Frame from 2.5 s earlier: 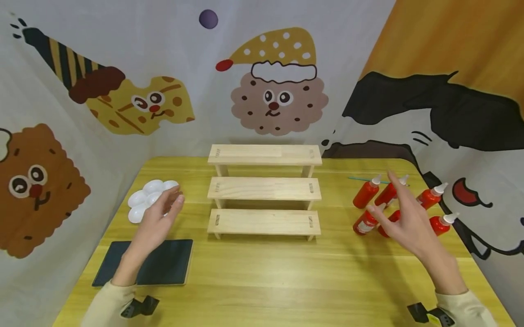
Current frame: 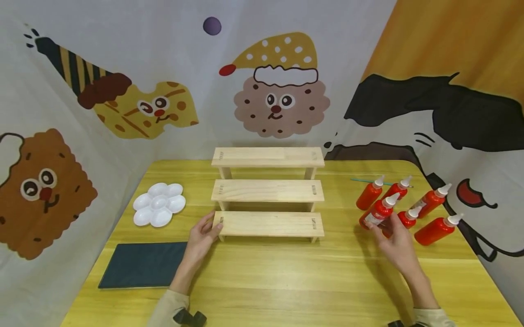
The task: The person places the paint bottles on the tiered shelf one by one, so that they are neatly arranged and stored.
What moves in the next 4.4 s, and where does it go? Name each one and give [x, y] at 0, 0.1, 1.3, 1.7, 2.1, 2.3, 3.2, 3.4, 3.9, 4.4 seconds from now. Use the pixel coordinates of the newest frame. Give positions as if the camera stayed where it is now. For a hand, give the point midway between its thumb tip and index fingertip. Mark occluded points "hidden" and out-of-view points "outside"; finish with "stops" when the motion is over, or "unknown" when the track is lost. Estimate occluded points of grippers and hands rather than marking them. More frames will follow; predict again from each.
red paint bottle: [377, 213] [378, 210] [326, 157] [302, 145] [270, 136] [258, 135] [229, 139] stops
right hand: [375, 220] [376, 217] [324, 164] [300, 151] [269, 142] [256, 142] [230, 145] [230, 145] [260, 137] [300, 138]

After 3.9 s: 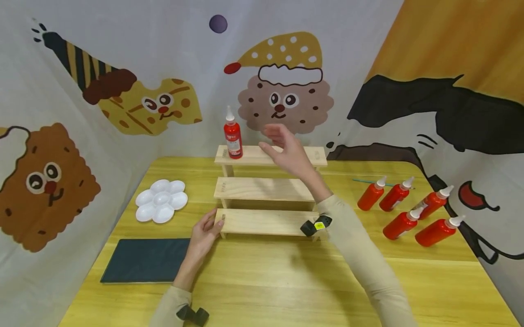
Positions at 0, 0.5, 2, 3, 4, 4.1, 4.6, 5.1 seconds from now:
red paint bottle: [401, 224] [401, 224] [401, 224] [401, 224] [401, 220] [400, 219] [388, 210] [369, 194]
right hand: [264, 136] [304, 137] [422, 202] [405, 226] [399, 225] [397, 223] [386, 213] [366, 199]

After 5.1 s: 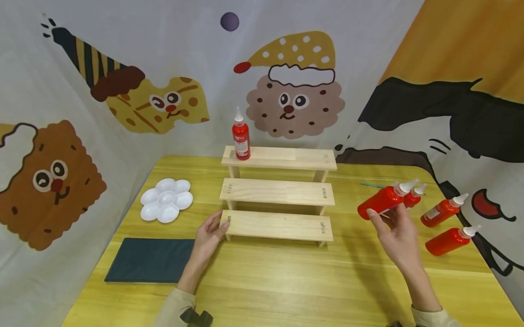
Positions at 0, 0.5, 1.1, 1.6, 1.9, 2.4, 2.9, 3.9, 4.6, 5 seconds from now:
red paint bottle: [382, 201] [358, 176] [319, 143] [287, 135] [276, 137] [277, 138] stops
right hand: [377, 205] [352, 179] [315, 149] [285, 141] [275, 142] [275, 144] [280, 145] [384, 137] [474, 154] [499, 186]

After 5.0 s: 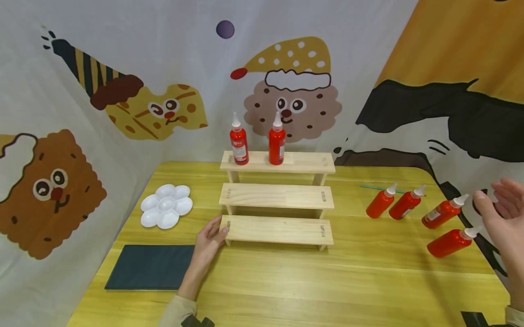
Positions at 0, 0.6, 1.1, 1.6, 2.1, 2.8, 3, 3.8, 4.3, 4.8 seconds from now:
red paint bottle: [449, 243] [449, 243] [452, 243] [451, 242] [457, 239] [461, 223] [455, 217] [413, 190] [376, 170] [345, 151]
right hand: [497, 187] [481, 220] [460, 236] [449, 243] [457, 238] [458, 219] [449, 213] [404, 189] [368, 172] [340, 155]

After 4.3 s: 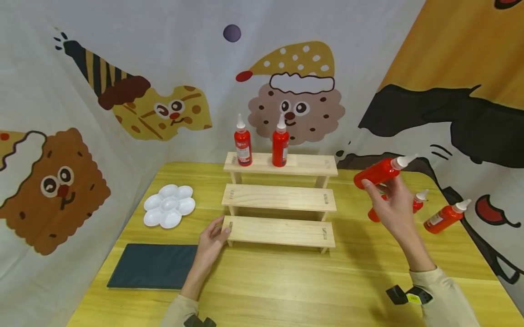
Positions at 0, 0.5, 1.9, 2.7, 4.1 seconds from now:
red paint bottle: [379, 173] [348, 153] [318, 146] stops
right hand: [371, 175] [343, 158] [318, 152] [380, 152] [382, 205]

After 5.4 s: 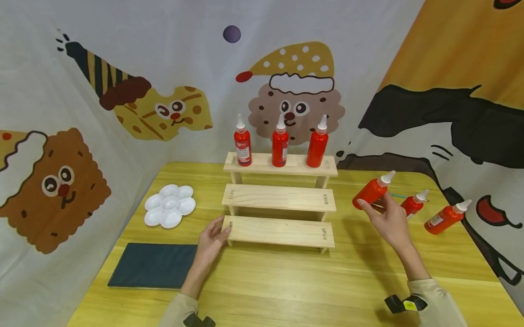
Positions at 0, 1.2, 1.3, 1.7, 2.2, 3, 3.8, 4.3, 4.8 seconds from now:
orange-red paint bottle: [371, 193] [302, 178] [294, 178] [267, 179] [246, 182] [241, 180] stops
right hand: [366, 197] [296, 186] [289, 185] [264, 187] [244, 188] [245, 188] [290, 188] [335, 186] [388, 176]

